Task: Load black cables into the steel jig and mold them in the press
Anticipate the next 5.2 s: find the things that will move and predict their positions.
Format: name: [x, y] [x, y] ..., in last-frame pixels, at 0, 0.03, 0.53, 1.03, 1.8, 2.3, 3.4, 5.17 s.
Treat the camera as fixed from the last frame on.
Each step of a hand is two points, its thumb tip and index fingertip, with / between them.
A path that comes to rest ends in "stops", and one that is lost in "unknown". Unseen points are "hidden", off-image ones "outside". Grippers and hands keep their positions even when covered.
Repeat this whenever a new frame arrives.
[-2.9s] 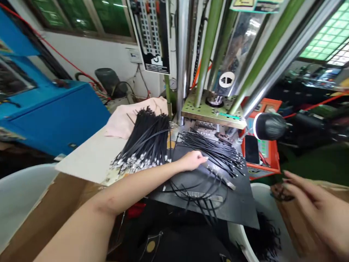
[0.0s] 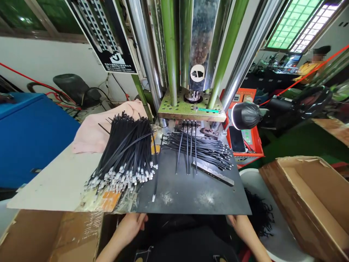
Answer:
steel jig bar: [213, 173] [213, 173] [213, 173] [213, 173] [213, 173] [213, 173] [191, 195] [184, 197]
set of black cables with metal tips: hidden hidden hidden hidden hidden [63, 225] [193, 215] [194, 218]
left hand: [151, 212]/[145, 228] [151, 210]/[146, 225] [150, 208]/[148, 223] [155, 213]/[153, 215] [108, 259]/[119, 261] [50, 206]/[46, 199] [176, 199]/[178, 192] [128, 196]/[135, 193]
right hand: [228, 213]/[222, 210] [227, 211]/[222, 206] [226, 210]/[222, 200] [216, 209]/[211, 205] [152, 164]/[159, 155] [233, 167]/[228, 164] [195, 190]/[193, 191] [199, 200]/[195, 203]

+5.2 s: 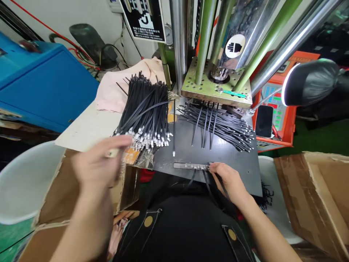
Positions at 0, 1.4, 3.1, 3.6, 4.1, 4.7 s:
steel jig bar: hidden hidden hidden hidden [216, 98] [245, 158]
set of four black cables: [205, 127] [205, 127] [205, 127] [204, 132] [204, 139] [223, 174]
set of black cables with metal tips: [203, 186] [196, 177] stops
single black cable with metal tip: [174, 130] [171, 118] hidden hidden hidden hidden
left hand: [146, 154]/[153, 153] [138, 93]/[124, 86] [176, 108]/[178, 108] unknown
right hand: [212, 172]/[207, 174] [176, 137]/[177, 136] [230, 111]/[229, 108] unknown

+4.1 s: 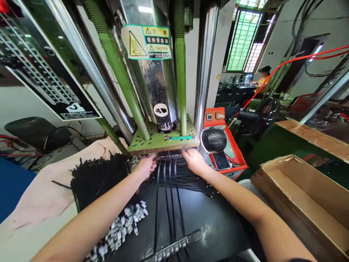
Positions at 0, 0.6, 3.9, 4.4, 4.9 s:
steel jig bar: [173, 247] [173, 247] hidden [174, 159] hidden
steel jig bar: [169, 156] [210, 206] [204, 209] stops
set of four black cables: [168, 204] [197, 245] hidden hidden hidden
set of black cables with metal tips: [177, 257] [177, 257] hidden [175, 213] [172, 185]
right hand: [186, 157]/[180, 153] [226, 186]/[218, 185] [223, 239]/[219, 222] [190, 159]/[184, 156] [181, 143]/[179, 140]

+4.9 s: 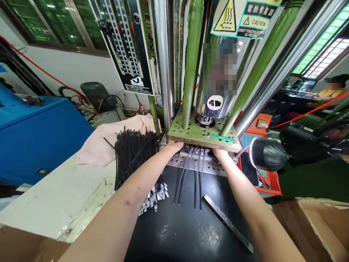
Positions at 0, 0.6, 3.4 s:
set of black cables with metal tips: [190, 178] [196, 180] [184, 188]
left hand: [186, 141]/[185, 135] [191, 152]/[198, 143] outside
right hand: [211, 142]/[209, 138] [207, 153]/[202, 143] unknown

